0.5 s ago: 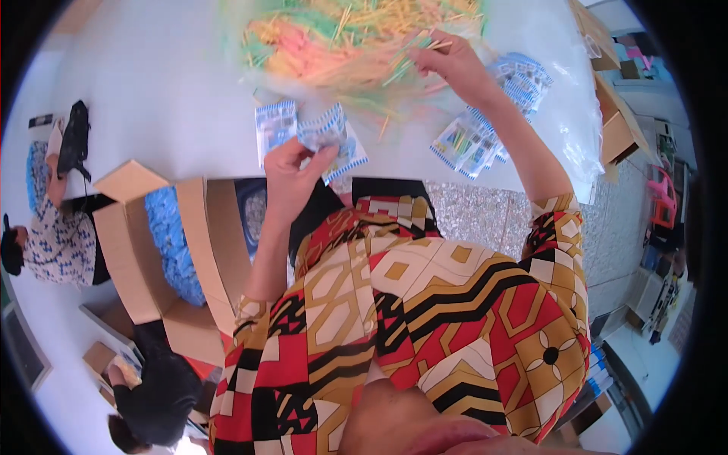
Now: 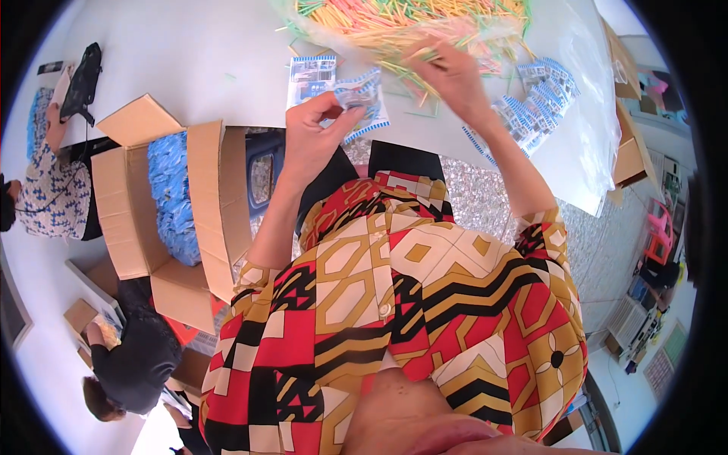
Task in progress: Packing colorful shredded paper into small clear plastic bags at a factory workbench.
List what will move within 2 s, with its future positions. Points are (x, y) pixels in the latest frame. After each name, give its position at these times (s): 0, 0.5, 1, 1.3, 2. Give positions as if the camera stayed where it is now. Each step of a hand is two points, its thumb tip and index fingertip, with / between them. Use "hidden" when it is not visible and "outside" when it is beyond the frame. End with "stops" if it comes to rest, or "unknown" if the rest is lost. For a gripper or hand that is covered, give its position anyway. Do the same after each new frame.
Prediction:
small clear bag with blue striped edges: (362, 102) (384, 100) (387, 108) (386, 104) (402, 102)
bunch of colorful thin strips: (423, 66) (435, 102) (429, 110) (420, 86) (417, 96)
left hand: (360, 112)/(359, 103) (377, 111)/(372, 109) (383, 113)/(381, 106) (383, 111)/(384, 99) (392, 114)/(393, 96)
right hand: (412, 70)/(408, 62) (427, 93)/(420, 82) (421, 114)/(413, 102) (414, 100)/(403, 86) (414, 50)/(391, 54)

